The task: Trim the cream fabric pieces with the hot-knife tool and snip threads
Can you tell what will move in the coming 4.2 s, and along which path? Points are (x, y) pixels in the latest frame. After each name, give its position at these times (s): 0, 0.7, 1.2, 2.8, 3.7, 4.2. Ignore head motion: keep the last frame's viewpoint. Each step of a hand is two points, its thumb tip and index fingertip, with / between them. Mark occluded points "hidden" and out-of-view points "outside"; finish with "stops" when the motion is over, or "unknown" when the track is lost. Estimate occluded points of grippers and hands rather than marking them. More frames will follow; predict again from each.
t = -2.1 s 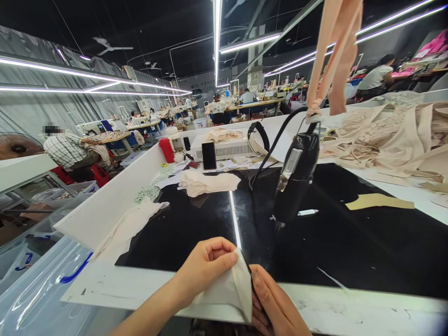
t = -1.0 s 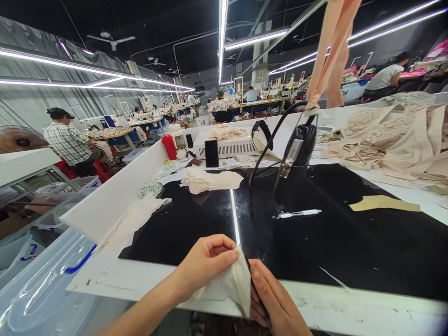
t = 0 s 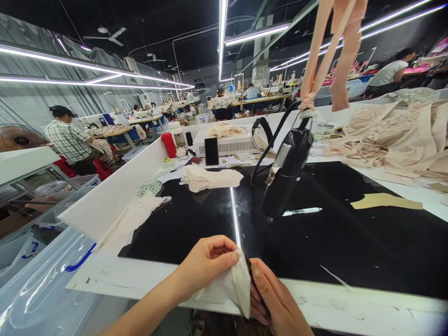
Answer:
left hand: (253, 255)/(238, 261) (252, 269)/(237, 271) (247, 275)/(234, 277) (247, 264)/(229, 260) (248, 263)/(230, 261) (247, 262)/(229, 265)
right hand: (249, 263)/(248, 289) (251, 268)/(240, 284) (253, 274)/(246, 296) (248, 272)/(234, 277) (248, 272)/(232, 277) (253, 271)/(237, 275)

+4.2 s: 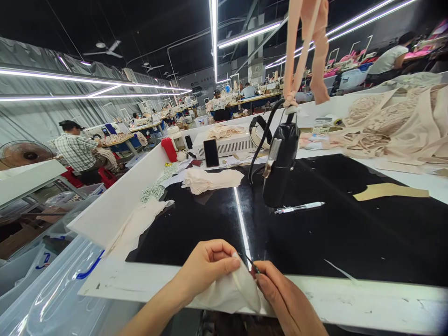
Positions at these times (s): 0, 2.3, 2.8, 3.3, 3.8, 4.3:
cream fabric piece: (231, 291) (202, 220) (212, 175) (217, 181) (212, 180) (212, 180)
teal thread snips: (254, 268) (290, 225) stops
left hand: (251, 260)/(235, 265) (214, 199)/(217, 212) (204, 161)/(203, 167) (205, 175)/(202, 176) (164, 204)/(160, 202) (163, 206)/(158, 203)
right hand: (258, 270)/(244, 275) (215, 206)/(215, 211) (231, 169)/(235, 172) (233, 174)/(236, 170) (237, 180)/(238, 182) (226, 199)/(229, 201)

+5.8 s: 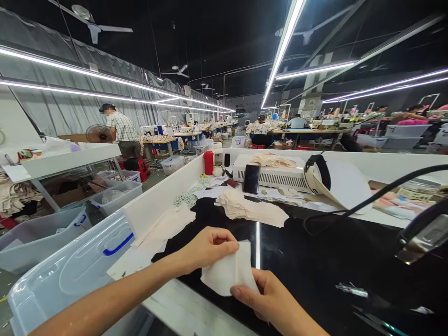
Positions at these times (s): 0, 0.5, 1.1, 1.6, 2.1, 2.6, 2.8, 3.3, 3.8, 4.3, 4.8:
cream fabric piece: (230, 271) (263, 266) (244, 282) (245, 282) (245, 281) (243, 284) stops
black hot-knife tool: (423, 238) (423, 238) (423, 238) (423, 238) (402, 239) (385, 240) (382, 264) (365, 265) (370, 269) (366, 271) (367, 266)
left hand: (246, 249)/(234, 255) (251, 267)/(243, 272) (262, 322)/(261, 301) (258, 309)/(263, 303) (271, 323)/(271, 315) outside/(276, 335) (282, 329)/outside (287, 333)/outside outside (284, 325)/(272, 335) (284, 326)/outside

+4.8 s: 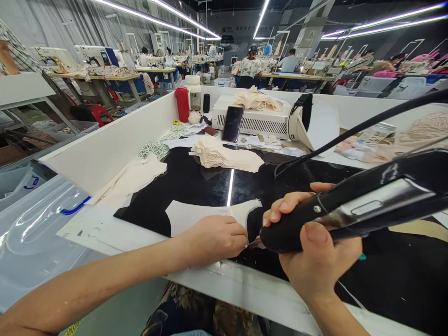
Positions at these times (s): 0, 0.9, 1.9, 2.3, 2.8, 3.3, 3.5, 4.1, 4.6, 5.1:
black hot-knife tool: (358, 203) (354, 204) (346, 205) (345, 205) (345, 206) (345, 205) (345, 205) (343, 198) (344, 197) (341, 193)
left hand: (243, 242)/(235, 249) (243, 235)/(238, 238) (236, 237)/(243, 241) (235, 238)/(240, 242) stops
right hand: (299, 213)/(312, 189) (296, 214)/(313, 191) (297, 213)/(312, 192) (296, 213)/(313, 191) (296, 212)/(313, 191) (296, 212)/(314, 190) (297, 212)/(315, 190) (294, 208)/(311, 187) (294, 204)/(310, 186) (287, 204)/(305, 185)

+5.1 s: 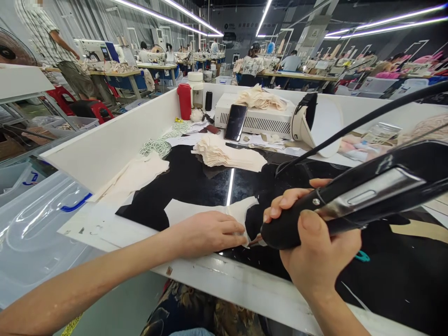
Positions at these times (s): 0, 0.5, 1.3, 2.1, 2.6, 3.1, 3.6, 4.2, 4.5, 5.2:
cream fabric piece: (212, 220) (212, 221) (208, 224) (200, 232) (199, 231) (199, 232) (199, 233) (202, 232) (206, 232) (207, 233)
black hot-knife tool: (356, 194) (364, 196) (375, 191) (342, 166) (352, 165) (350, 166) (355, 168) (359, 175) (373, 180) (346, 170)
left hand: (237, 240)/(245, 241) (230, 235)/(244, 241) (219, 240)/(235, 255) (247, 233)/(253, 226) (245, 230)/(250, 225) (245, 229)/(250, 226) (244, 228)/(251, 227) (243, 229)/(247, 229) stops
right hand: (296, 204)/(313, 185) (308, 204)/(322, 186) (311, 196)/(324, 181) (295, 170)/(306, 171) (300, 169)/(311, 167) (301, 171)/(309, 171) (302, 172)/(310, 170) (304, 182)/(316, 172) (315, 187)/(328, 175) (296, 174)/(310, 167)

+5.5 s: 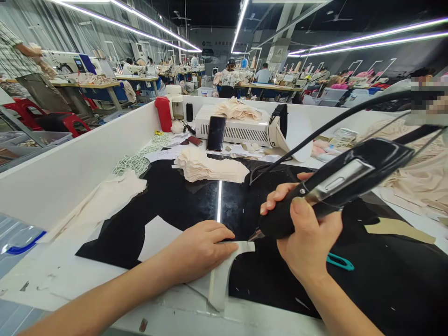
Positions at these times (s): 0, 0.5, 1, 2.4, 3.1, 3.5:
cream fabric piece: (194, 257) (193, 256) (194, 256) (192, 243) stops
black hot-knife tool: (335, 184) (343, 193) (348, 193) (365, 221) (362, 224) (351, 217)
left hand: (230, 249)/(237, 250) (229, 249)/(238, 249) (229, 248)/(237, 248) (213, 250)/(223, 252) (232, 285)/(226, 261) (231, 293)/(229, 258)
right hand: (287, 189)/(300, 181) (290, 204)/(298, 186) (290, 201)/(300, 186) (295, 230)/(312, 207) (293, 231)/(309, 209) (287, 222)/(304, 203)

